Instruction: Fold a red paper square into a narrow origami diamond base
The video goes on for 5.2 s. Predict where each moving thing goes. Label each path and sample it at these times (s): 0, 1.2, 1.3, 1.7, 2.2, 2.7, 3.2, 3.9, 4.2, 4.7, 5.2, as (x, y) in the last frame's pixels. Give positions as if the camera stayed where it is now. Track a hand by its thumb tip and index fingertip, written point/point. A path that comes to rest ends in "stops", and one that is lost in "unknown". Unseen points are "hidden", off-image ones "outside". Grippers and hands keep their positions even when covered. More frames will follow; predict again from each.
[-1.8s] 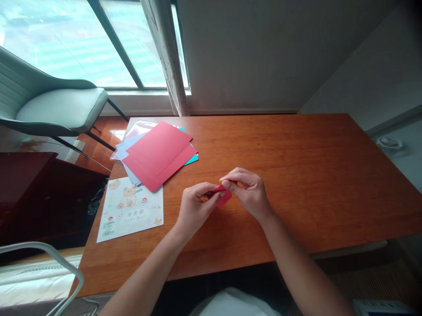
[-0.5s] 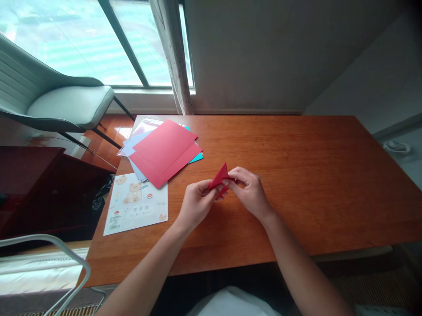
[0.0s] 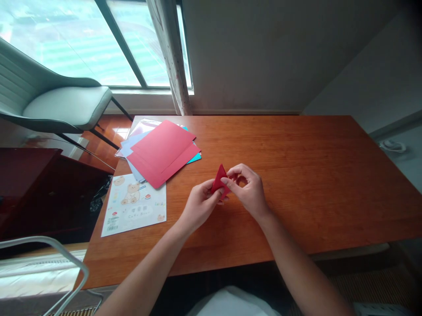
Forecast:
folded red origami paper: (221, 180) (218, 178) (218, 178) (221, 179) (223, 180) (225, 180) (225, 181) (226, 177) (225, 178) (220, 175) (203, 174)
left hand: (229, 189)/(229, 188) (218, 178)/(226, 179) (218, 178)/(227, 180) (222, 180)/(230, 178) (229, 190)/(229, 179) (229, 191)/(231, 180) (229, 192)/(230, 178) (223, 187)/(224, 176) (221, 188)/(224, 174) (222, 183)/(224, 173) (206, 173)/(209, 170)
right hand: (224, 178)/(227, 178) (226, 180)/(219, 168) (226, 180)/(219, 168) (229, 177)/(226, 170) (232, 174)/(233, 179) (235, 175)/(236, 172) (237, 175)/(236, 174) (238, 174)/(237, 176) (236, 174)/(234, 176) (233, 174)/(230, 175) (222, 189)/(221, 192)

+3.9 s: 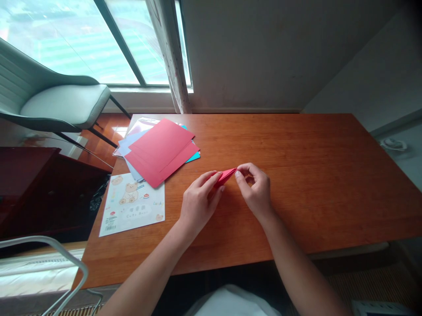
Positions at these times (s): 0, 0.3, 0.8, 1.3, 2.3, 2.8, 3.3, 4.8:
folded red origami paper: (225, 176) (224, 177) (219, 174) (201, 173) (217, 180) (220, 181) (222, 181) (215, 180)
left hand: (222, 187)/(223, 175) (220, 187)/(223, 174) (221, 183)/(223, 172) (205, 172)/(208, 169) (219, 183)/(219, 179) (221, 185)/(213, 171) (221, 188)/(215, 179) (214, 184)/(220, 180)
right hand: (237, 173)/(236, 175) (235, 173)/(233, 175) (232, 173)/(229, 174) (221, 188)/(220, 191) (221, 181)/(223, 182) (230, 175)/(227, 187) (229, 176)/(225, 181) (225, 185)/(219, 183)

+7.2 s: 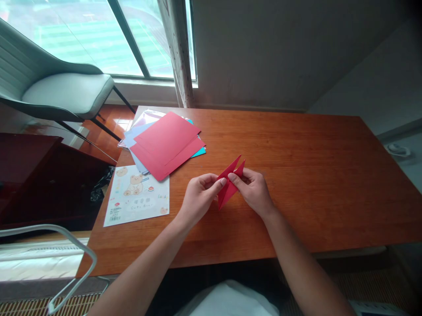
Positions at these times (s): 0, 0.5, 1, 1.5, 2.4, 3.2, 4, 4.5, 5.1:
folded red origami paper: (229, 182) (226, 176) (231, 168) (228, 163) (231, 179) (226, 175) stops
left hand: (230, 180)/(226, 188) (226, 176)/(225, 182) (236, 187)/(231, 189) (236, 186)/(228, 186) (235, 186)/(233, 187) (227, 177)/(224, 182) (234, 185)/(232, 182) (232, 185)/(228, 184) (232, 183)/(229, 182)
right hand: (228, 176)/(229, 182) (227, 178)/(228, 182) (232, 171)/(232, 176) (229, 173)/(229, 179) (228, 179)/(225, 179) (230, 174)/(232, 178) (226, 153)/(226, 154) (217, 177)/(219, 174) (223, 162)/(219, 163)

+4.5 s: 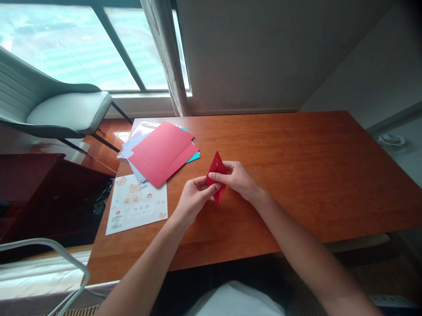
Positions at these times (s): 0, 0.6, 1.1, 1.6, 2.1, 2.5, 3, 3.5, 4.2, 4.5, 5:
folded red origami paper: (217, 176) (217, 176) (224, 162) (229, 180) stops
left hand: (224, 186)/(222, 185) (224, 184)/(222, 183) (229, 186)/(226, 192) (223, 196)/(232, 184) (231, 199)/(234, 182) (234, 200)/(232, 183) (234, 201)/(233, 183) (234, 201)/(232, 184) (234, 202)/(233, 182) stops
right hand: (209, 179)/(212, 177) (214, 164)/(211, 166) (219, 154)/(219, 157) (226, 175)/(226, 174) (242, 176)/(242, 180) (239, 179)/(239, 181) (238, 178)/(238, 182) (237, 179)/(240, 184) (236, 175)/(240, 182) stops

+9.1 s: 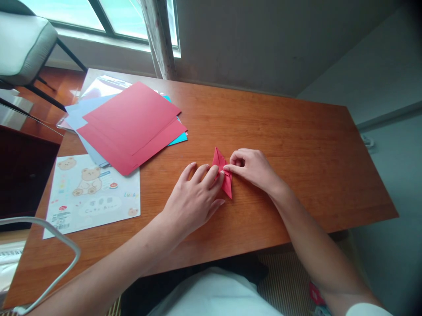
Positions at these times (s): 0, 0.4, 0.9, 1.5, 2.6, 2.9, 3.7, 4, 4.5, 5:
left hand: (223, 197)/(226, 176) (222, 196)/(224, 178) (222, 197)/(224, 178) (223, 197)/(225, 176) (216, 198)/(222, 175) (201, 193)/(211, 177) (203, 192)/(213, 173) (203, 191)/(214, 172) (204, 193)/(212, 173) (208, 197)/(217, 172)
right hand: (225, 167)/(233, 169) (226, 170)/(235, 172) (226, 175)/(238, 175) (227, 175)/(236, 172) (231, 180)/(224, 179) (233, 182)/(220, 175) (230, 182)/(217, 175) stops

